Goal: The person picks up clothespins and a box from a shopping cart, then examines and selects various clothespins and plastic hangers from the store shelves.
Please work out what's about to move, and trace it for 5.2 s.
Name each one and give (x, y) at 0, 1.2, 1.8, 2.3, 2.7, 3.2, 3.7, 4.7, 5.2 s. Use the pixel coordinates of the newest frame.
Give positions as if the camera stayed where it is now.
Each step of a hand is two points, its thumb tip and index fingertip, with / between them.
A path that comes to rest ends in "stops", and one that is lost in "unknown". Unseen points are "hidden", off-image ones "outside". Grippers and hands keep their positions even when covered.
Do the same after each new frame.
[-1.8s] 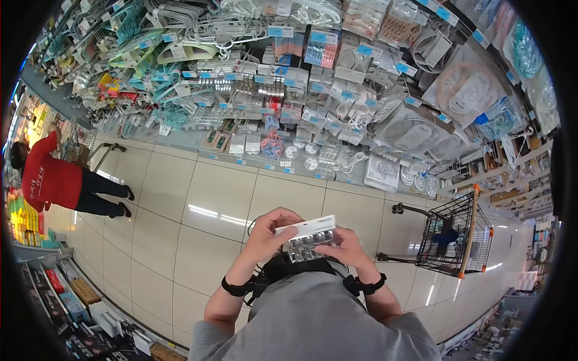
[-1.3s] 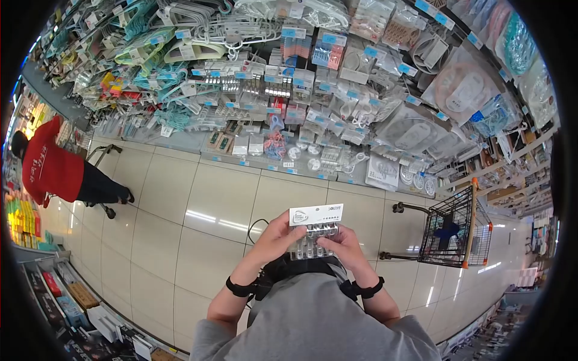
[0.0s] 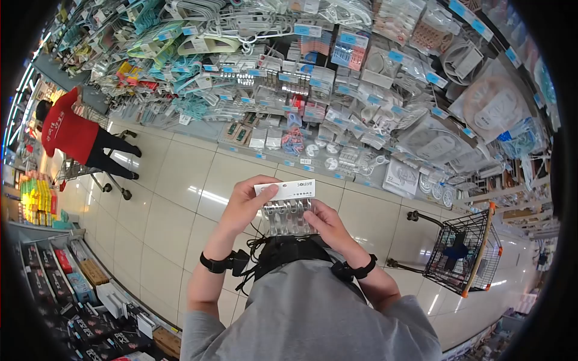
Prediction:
pack of metal clothespins with white header: (288, 208) (223, 133) (217, 89) (221, 86) (226, 78) (226, 77) hidden hidden hidden
shopping cart with orange corners: (462, 253) (462, 253) (462, 253) (462, 253) (462, 253) (462, 253) (462, 253) (462, 253) (456, 242)
left hand: (276, 189)/(280, 185) (215, 108)/(217, 109) (212, 77)/(213, 78) (215, 76)/(217, 75) (221, 67)/(221, 66) (202, 107)/(204, 110) (212, 175)/(212, 176) (425, 236)/(433, 236) (467, 268)/(470, 265)
right hand: (306, 213)/(300, 205) (224, 136)/(232, 131) (237, 154)/(242, 150) (238, 153)/(244, 151) (240, 153)/(245, 151) (245, 152)/(251, 151) (305, 230)/(305, 234) (322, 309)/(318, 307) (404, 316)/(402, 316)

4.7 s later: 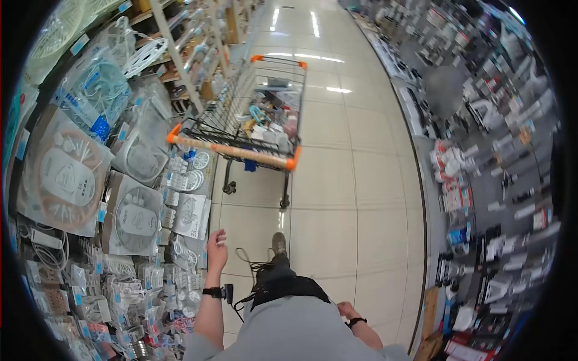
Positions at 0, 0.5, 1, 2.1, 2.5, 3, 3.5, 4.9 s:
pack of metal clothespins with white header: hidden hidden hidden hidden hidden (272, 202) (282, 242) outside
shopping cart with orange corners: (257, 113) (247, 138) (252, 147) (265, 222) (275, 238) (273, 244) (265, 258) (257, 287)
left hand: (224, 245)/(223, 231) (253, 181)/(248, 176) (267, 178)/(262, 182) (302, 312)/(297, 309) (322, 327)/(316, 327) (319, 332)/(315, 332) (321, 345)/(312, 349) outside
right hand: (335, 306)/(334, 307) (339, 209)/(340, 209) (287, 137)/(282, 129) (278, 200)/(274, 200) (279, 217)/(274, 219) (278, 215)/(275, 209) (293, 235)/(287, 234) outside

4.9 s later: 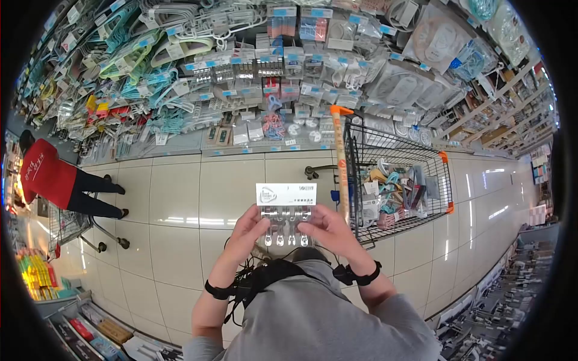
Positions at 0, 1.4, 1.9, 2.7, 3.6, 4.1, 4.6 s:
pack of metal clothespins with white header: (286, 214) (194, 87) (197, 81) (200, 72) hidden hidden hidden
pack of wooden clothespins with green label: (396, 179) (396, 179) (396, 179) (396, 179) (396, 179) (396, 179) (384, 184)
left hand: (268, 219)/(272, 204) (192, 78)/(194, 80) (196, 74)/(197, 74) (198, 70)/(196, 69) (216, 113)/(217, 114) (346, 121)/(352, 120) (344, 146)/(344, 144)
right hand: (303, 226)/(300, 210) (235, 126)/(245, 121) (223, 127)/(233, 125) (219, 130)/(227, 128) (314, 130)/(325, 131) (406, 142)/(403, 147) (401, 173)/(402, 180)

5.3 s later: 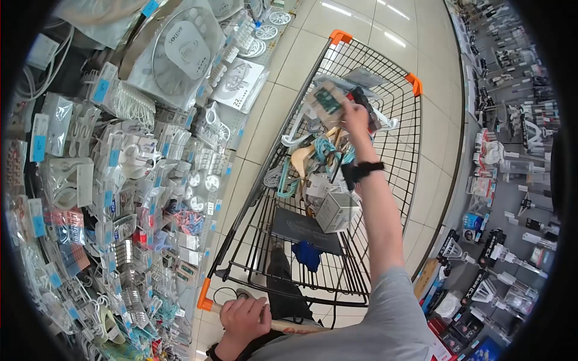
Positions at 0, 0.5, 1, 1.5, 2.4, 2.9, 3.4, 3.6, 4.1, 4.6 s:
shopping cart with orange corners: (325, 176) (248, 294) (236, 314) (266, 241) (256, 296) (350, 260) (323, 242) (295, 257) (291, 261) (329, 223)
pack of wooden clothespins with green label: (327, 102) (293, 346) (186, 333) (187, 285) (185, 273) stops
left hand: (265, 306)/(264, 304) (257, 356)/(237, 317) (180, 342)/(179, 331) (192, 291)/(193, 290) (197, 306)/(199, 302) (264, 328)/(265, 322) (265, 314)/(265, 305) (261, 310)/(259, 303) (263, 311)/(260, 302) (266, 310)/(265, 301)
right hand: (343, 102)/(342, 108) (341, 322)/(337, 300) (275, 335)/(265, 322) (322, 295)/(335, 291) (281, 329)/(288, 324) outside/(303, 343) (373, 312)/(376, 282) (346, 256)/(346, 232) (343, 215)/(346, 190) (330, 218)/(351, 206)

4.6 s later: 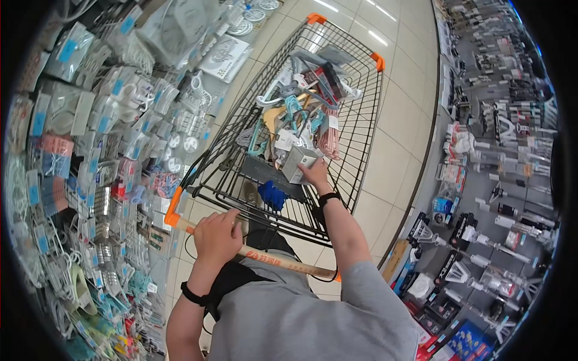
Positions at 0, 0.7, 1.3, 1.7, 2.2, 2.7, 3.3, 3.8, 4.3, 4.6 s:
shopping cart with orange corners: (296, 135) (292, 120) (299, 126) (293, 158) (271, 199) (280, 201) (338, 184) (358, 180) (349, 214) (353, 225)
round white clip hanger in plastic bag: hidden hidden (326, 110) (272, 227) (183, 306) (177, 342) (247, 356) (249, 358) outside outside
left hand: (238, 225)/(237, 214) (236, 221)/(238, 211) (234, 219)/(234, 209) (193, 228)/(223, 210) (164, 305)/(160, 285) (157, 339)/(149, 326) (236, 360)/(229, 351) outside/(233, 358) outside outside
right hand: (299, 165)/(319, 159) (301, 143)/(306, 139) (340, 115)/(342, 116) (325, 238)/(327, 252) (261, 281)/(265, 264) (272, 257)/(281, 249) (329, 247)/(340, 236) (352, 238)/(367, 229) (347, 254)/(360, 247) (351, 260)/(364, 253)

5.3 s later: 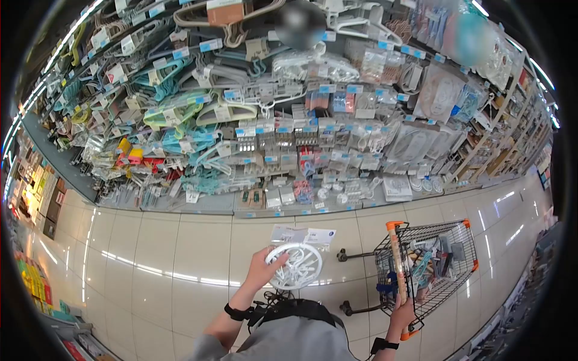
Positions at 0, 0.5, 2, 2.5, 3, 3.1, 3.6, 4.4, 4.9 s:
shopping cart with orange corners: (432, 264) (447, 272) (483, 249) (494, 241) (502, 233) (504, 232) (500, 222) (489, 238) (497, 228)
round white clip hanger in plastic bag: (294, 264) (317, 305) (421, 245) (443, 230) (463, 221) (462, 216) (446, 205) (421, 180) (460, 174)
left hand: (287, 256)/(286, 254) (317, 304)/(312, 299) (436, 231)/(433, 229) (457, 216)/(455, 214) (475, 207)/(473, 208) (472, 203)/(470, 205) (445, 197)/(443, 199) (427, 183)/(424, 187) (467, 200)/(464, 202)
right hand: (400, 295)/(407, 303) (409, 295)/(417, 302) (459, 281)/(461, 281) (477, 273)/(479, 273) (493, 261)/(495, 262) (495, 258)/(497, 260) (502, 253)/(503, 253) (506, 247)/(507, 248) (505, 244)/(507, 243)

